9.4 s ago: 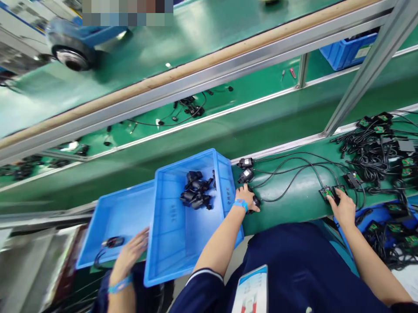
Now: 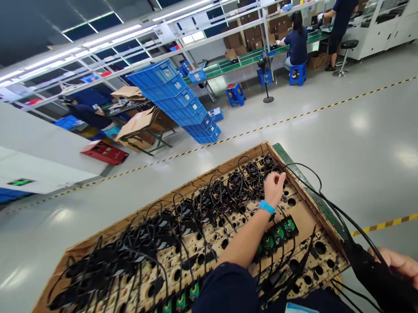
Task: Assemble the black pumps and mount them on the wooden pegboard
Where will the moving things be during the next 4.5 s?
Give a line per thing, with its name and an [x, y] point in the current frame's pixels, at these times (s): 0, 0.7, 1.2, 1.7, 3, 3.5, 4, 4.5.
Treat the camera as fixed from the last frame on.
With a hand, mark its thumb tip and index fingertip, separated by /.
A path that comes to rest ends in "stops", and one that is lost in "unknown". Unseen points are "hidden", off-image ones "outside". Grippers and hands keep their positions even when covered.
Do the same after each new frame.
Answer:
black pump with cable and green circuit box: [382, 283] [324, 240] [310, 221] [309, 217] [311, 216] [311, 214] [311, 215] [308, 216]
black pump with cable and green circuit box: [362, 263] [311, 247] [301, 228] [301, 224] [303, 219] stops
left hand: [289, 173]/[289, 178] [258, 158]/[256, 160] [262, 157]/[261, 156] unknown

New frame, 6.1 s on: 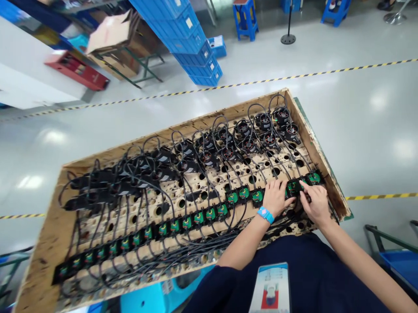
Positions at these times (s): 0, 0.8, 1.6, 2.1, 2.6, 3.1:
black pump with cable and green circuit box: [314, 178] [314, 175] [315, 177] [315, 175] [313, 174] [305, 171]
left hand: [295, 198]/[287, 181] [301, 198]/[291, 178] [306, 189]/[304, 179] [306, 195]/[299, 173] [303, 196]/[298, 178] [303, 197]/[296, 179]
right hand: [303, 192]/[301, 181] [308, 187]/[305, 176] [322, 189]/[318, 186] [312, 189]/[310, 186] [310, 189]/[307, 184] [307, 185]/[304, 181]

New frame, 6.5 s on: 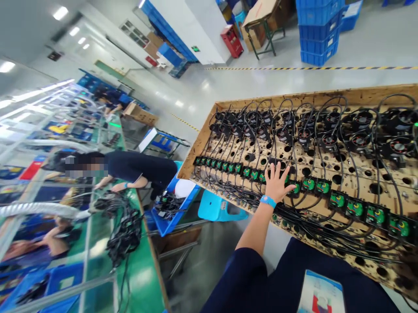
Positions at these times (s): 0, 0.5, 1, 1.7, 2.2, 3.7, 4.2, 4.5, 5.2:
black pump with cable and green circuit box: hidden outside outside [415, 206] [417, 207] outside outside outside outside
black pump with cable and green circuit box: hidden [395, 221] [394, 218] [393, 214] [399, 219] [417, 220] [402, 212] outside outside
left hand: [297, 188]/[291, 168] [324, 201]/[321, 178] [398, 236]/[399, 206] [393, 229]/[392, 201] [407, 235]/outside [411, 234]/[406, 222] [394, 225]/[391, 215] [416, 241]/[417, 224] [305, 197]/[299, 174]

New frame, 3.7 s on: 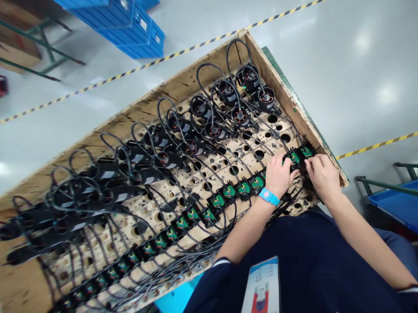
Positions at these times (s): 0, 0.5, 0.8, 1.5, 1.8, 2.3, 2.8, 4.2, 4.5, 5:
black pump with cable and green circuit box: [294, 158] [285, 161] [296, 160] [295, 160] [296, 163] [296, 163] [296, 163] hidden hidden hidden
black pump with cable and green circuit box: hidden hidden hidden [223, 198] [223, 196] [223, 198] [212, 208] [202, 218] [200, 219] [197, 221]
left hand: [297, 171]/[291, 166] [287, 174]/[282, 169] [300, 176]/[294, 163] [228, 212]/[206, 199] [234, 209]/[211, 193] [232, 208]/[209, 194] [228, 219]/[201, 204] [207, 231]/[194, 212] [207, 231]/[194, 213] [201, 234]/[193, 214]
right hand: [306, 162]/[308, 164] [304, 162]/[306, 165] [303, 169]/[304, 156] [280, 181]/[273, 166] [272, 190]/[261, 177] [251, 208]/[237, 196] [231, 218]/[217, 210] [215, 220]/[203, 206] [214, 221]/[199, 209] [210, 224]/[193, 212]

